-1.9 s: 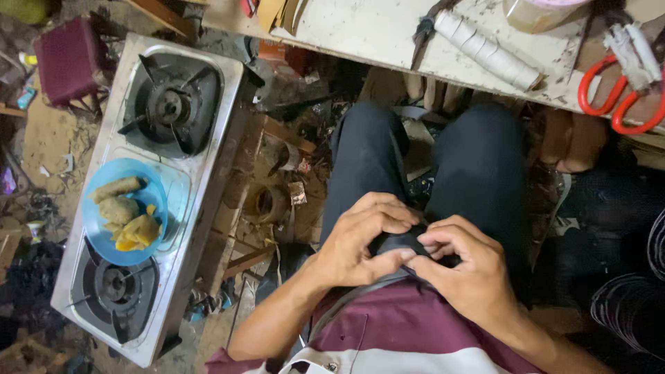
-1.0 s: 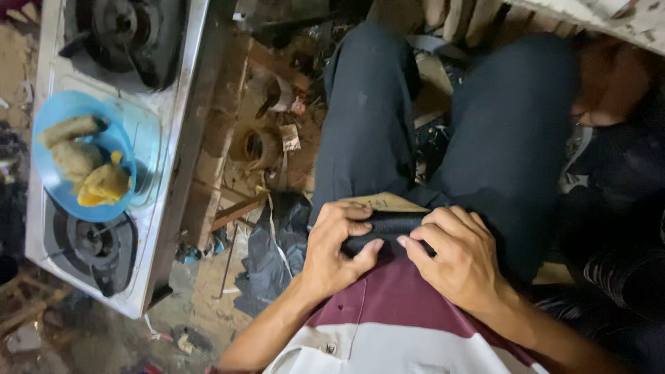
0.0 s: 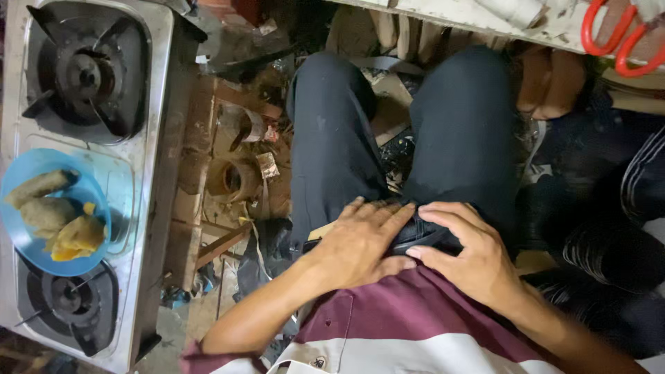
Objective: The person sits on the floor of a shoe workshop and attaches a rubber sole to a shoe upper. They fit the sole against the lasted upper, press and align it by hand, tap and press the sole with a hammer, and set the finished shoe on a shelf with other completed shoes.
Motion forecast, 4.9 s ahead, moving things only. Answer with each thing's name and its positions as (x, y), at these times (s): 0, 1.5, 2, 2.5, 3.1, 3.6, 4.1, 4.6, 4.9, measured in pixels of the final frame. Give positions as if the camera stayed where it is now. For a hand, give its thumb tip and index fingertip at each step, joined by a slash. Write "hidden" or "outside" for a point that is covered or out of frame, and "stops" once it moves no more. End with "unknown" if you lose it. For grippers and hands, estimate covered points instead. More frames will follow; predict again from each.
black shoe with rubber sole on a wooden last: (407, 235) (403, 226) (404, 222) (409, 228) (409, 235) (411, 237) (422, 207) (400, 211) (393, 219)
left hand: (409, 263)/(405, 204) (360, 260)/(354, 233) (388, 253)/(387, 221) (386, 269)/(383, 247) (380, 277)/(377, 257) (379, 279)/(376, 258) (361, 240)/(338, 185) (367, 244)/(351, 202) (388, 253)/(372, 209)
right hand: (419, 250)/(428, 213) (424, 248)/(423, 211) (411, 247)/(426, 234) (408, 258)/(429, 203) (414, 261)/(431, 216) (438, 264)/(436, 220) (481, 240)/(497, 193) (420, 244)/(435, 195) (400, 250)/(407, 203)

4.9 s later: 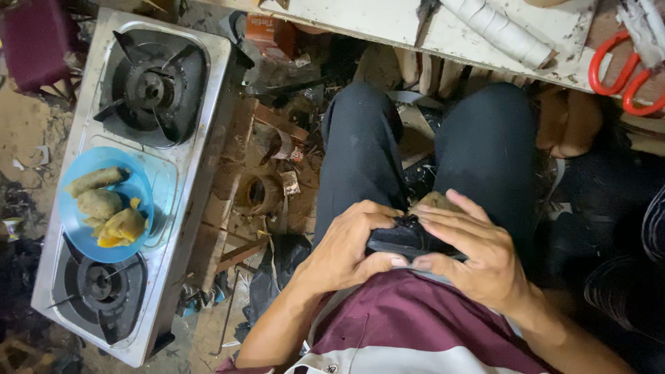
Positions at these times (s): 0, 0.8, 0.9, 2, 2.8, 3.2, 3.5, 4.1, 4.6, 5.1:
black shoe with rubber sole on a wooden last: (409, 234) (433, 247) (431, 251) (409, 229) (428, 212) (424, 203) (426, 201) (424, 189) (424, 199) (470, 218)
hammer with white wrapped handle: (482, 22) (482, 22) (482, 22) (482, 22) (512, 221) (515, 222) (506, 216) (515, 187) (524, 177) (585, 264)
left hand: (403, 265)/(391, 222) (439, 277)/(423, 228) (437, 284)/(424, 238) (402, 153)/(406, 154) (439, 130)/(444, 144) (449, 126)/(445, 140) (450, 127)/(445, 140) (468, 166)/(444, 135) (466, 170)/(442, 143) (478, 244)/(496, 182)
right hand: (414, 264)/(423, 220) (435, 266)/(455, 260) (436, 269)/(456, 267) (602, 28)/(621, 12) (508, 197)/(500, 174) (481, 198)/(469, 197) (487, 189)/(482, 188) (489, 170)/(486, 171) (484, 164)/(483, 183) (532, 246)/(528, 217)

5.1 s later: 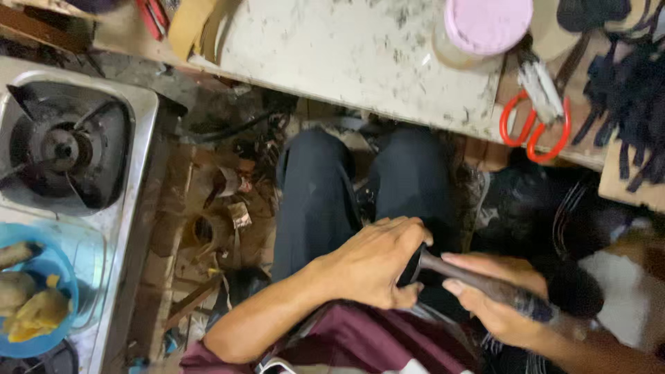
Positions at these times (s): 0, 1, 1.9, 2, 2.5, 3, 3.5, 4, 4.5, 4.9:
black shoe with rubber sole on a wooden last: (409, 270) (430, 270) (385, 223) (385, 219) (383, 223) (380, 228) (390, 244) (383, 241) (388, 235) (386, 230)
hammer with white wrapped handle: (501, 299) (515, 332) (453, 306) (444, 310) (452, 283) (437, 247) (471, 279) (458, 254) (466, 239) (466, 226)
left hand: (419, 291)/(428, 237) (415, 308)/(425, 282) (373, 230)/(376, 209) (373, 230)/(376, 209) (370, 239)/(377, 219) (370, 242)/(377, 218) (375, 214)/(365, 188) (391, 194)/(385, 186) (399, 203)/(390, 191) (396, 202)/(386, 181)
right hand: (461, 284)/(456, 257) (484, 309)/(501, 267) (415, 297)/(418, 279) (414, 290)/(417, 273) (421, 273)/(422, 261) (423, 218)/(424, 239) (451, 249)/(448, 249) (433, 234)/(425, 225) (443, 218)/(432, 215) (444, 209)/(429, 201)

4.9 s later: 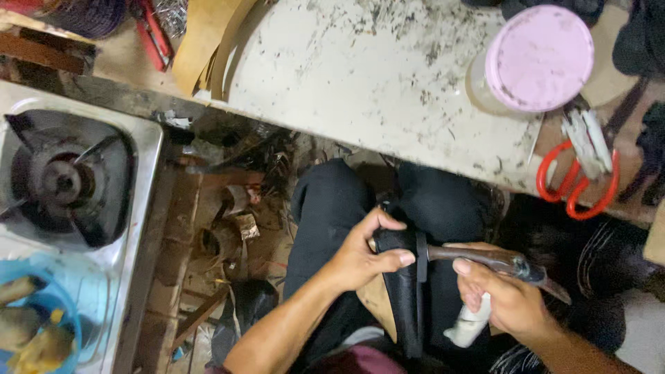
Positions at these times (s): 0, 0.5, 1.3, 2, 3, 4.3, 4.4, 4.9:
black shoe with rubber sole on a wooden last: (400, 291) outside outside (393, 293) (390, 297) (389, 240) stops
hammer with white wrapped handle: (488, 288) outside outside outside (472, 348) outside outside outside
left hand: (412, 261)/(403, 233) outside outside/(359, 373) (384, 300)/(393, 279) (381, 309)/(393, 287) (334, 239)/(334, 214) (335, 239)/(335, 213) (338, 234)/(336, 211)
right hand: (465, 268)/(448, 254) outside outside (455, 366)/(448, 342) (442, 330)/(434, 328) outside outside (434, 330)/(439, 305)

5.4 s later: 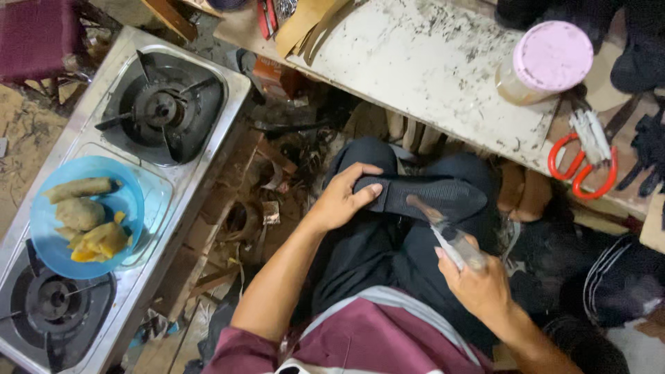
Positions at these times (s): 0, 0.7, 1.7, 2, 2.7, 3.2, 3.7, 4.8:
black shoe with rubber sole on a wooden last: (420, 196) (424, 195) (423, 200) (421, 201) (424, 200) (424, 196) (420, 190) (419, 181)
hammer with white wrapped handle: (455, 245) (488, 267) (589, 349) (590, 307) (551, 297) (475, 254) (554, 295) (570, 258)
left hand: (379, 186)/(379, 169) (399, 192)/(409, 164) (412, 210)/(420, 168) (411, 218)/(418, 174) (411, 207)/(421, 171) (388, 222)/(381, 163) (389, 219)/(374, 167) (385, 206)/(371, 164)
right hand: (447, 258)/(457, 252) (470, 276)/(478, 256) (502, 292)/(500, 272) (517, 279)/(513, 275) (499, 277)/(512, 261) (457, 267)/(463, 256) (467, 287)/(457, 265) (510, 276)/(497, 261)

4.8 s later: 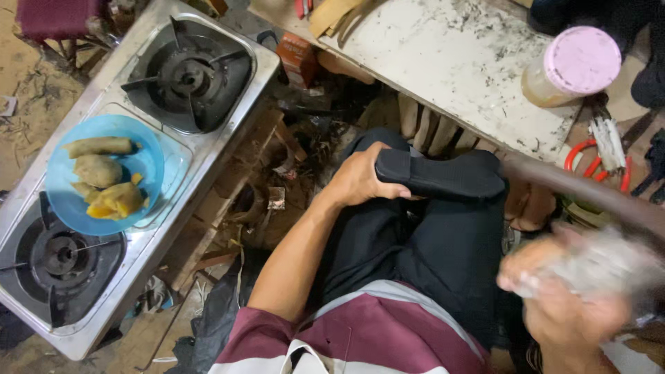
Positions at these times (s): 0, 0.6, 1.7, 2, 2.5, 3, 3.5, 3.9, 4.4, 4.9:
black shoe with rubber sole on a wooden last: (439, 176) (448, 189) (450, 199) (447, 200) (453, 204) (447, 210) (444, 212) (425, 208) (416, 195) (466, 207)
hammer with white wrapped handle: (587, 255) (571, 249) (585, 289) outside (540, 254) (593, 302) (563, 188) (516, 108) (525, 86) (525, 86)
left hand: (403, 196)/(392, 155) (419, 216)/(449, 161) (435, 197)/(452, 169) (432, 198)/(447, 172) (445, 226)/(451, 178) (464, 237)/(460, 195) (459, 245)/(463, 193) (420, 228)/(418, 178) (386, 142)/(426, 134) (413, 195)/(427, 149)
right hand: (528, 267)/(513, 255) (531, 277)/(541, 260) (509, 265)/(513, 258) (568, 276)/(570, 262) (510, 271)/(518, 263) (516, 284)/(527, 277) (533, 208)/(556, 183) (506, 138)/(518, 105) (447, 226)/(416, 200) (489, 234)/(491, 215)

